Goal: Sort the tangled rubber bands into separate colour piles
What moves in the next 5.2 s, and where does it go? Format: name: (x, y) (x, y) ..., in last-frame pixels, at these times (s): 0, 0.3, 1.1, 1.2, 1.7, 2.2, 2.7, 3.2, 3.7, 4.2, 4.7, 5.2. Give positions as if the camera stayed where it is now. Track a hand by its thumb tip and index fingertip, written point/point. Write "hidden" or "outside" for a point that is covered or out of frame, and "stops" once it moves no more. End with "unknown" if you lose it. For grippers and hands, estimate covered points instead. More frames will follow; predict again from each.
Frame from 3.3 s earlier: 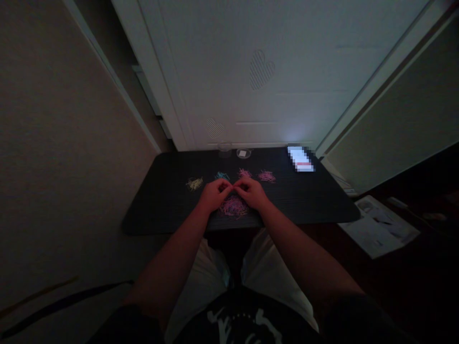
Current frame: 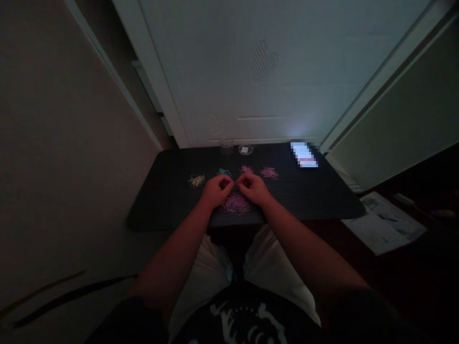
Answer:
small tangle of pink rubber bands: (236, 183) (236, 182) (236, 182) (236, 182) (235, 183) (238, 181) (251, 173) hidden hidden hidden hidden hidden
left hand: (233, 185)/(232, 185) (233, 185)/(232, 184) (234, 186)/(234, 184) (235, 186)/(234, 184) (233, 186)/(232, 185) (235, 186)/(233, 183) (233, 184)/(233, 182) (231, 185)/(235, 184) (231, 196)/(229, 190) (228, 197)/(229, 194) (227, 195)/(229, 191) (217, 195)/(225, 191)
right hand: (238, 187)/(237, 185) (238, 185)/(238, 185) (238, 185)/(237, 186) (237, 186)/(237, 185) (235, 188)/(236, 187) (241, 183)/(240, 183) (251, 175)/(250, 175) (252, 190)/(246, 190) (244, 199)/(245, 197) (246, 195)/(246, 197) (250, 191)/(247, 191) (247, 208)/(248, 208)

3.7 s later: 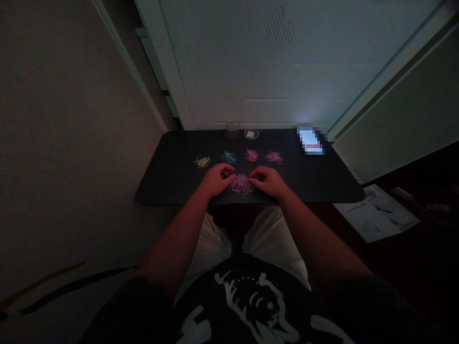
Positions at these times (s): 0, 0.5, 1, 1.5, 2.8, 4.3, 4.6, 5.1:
left hand: (235, 177)/(234, 171) (233, 178)/(234, 175) (232, 176)/(233, 172) (222, 175)/(230, 172) (224, 179)/(233, 175) (239, 167)/(238, 167) stops
right hand: (249, 181)/(249, 179) (250, 176)/(250, 179) (255, 173)/(252, 173) (251, 188)/(252, 189) (254, 178)/(252, 176) (259, 174)/(257, 175) (256, 173)/(254, 175) (244, 173)/(243, 169)

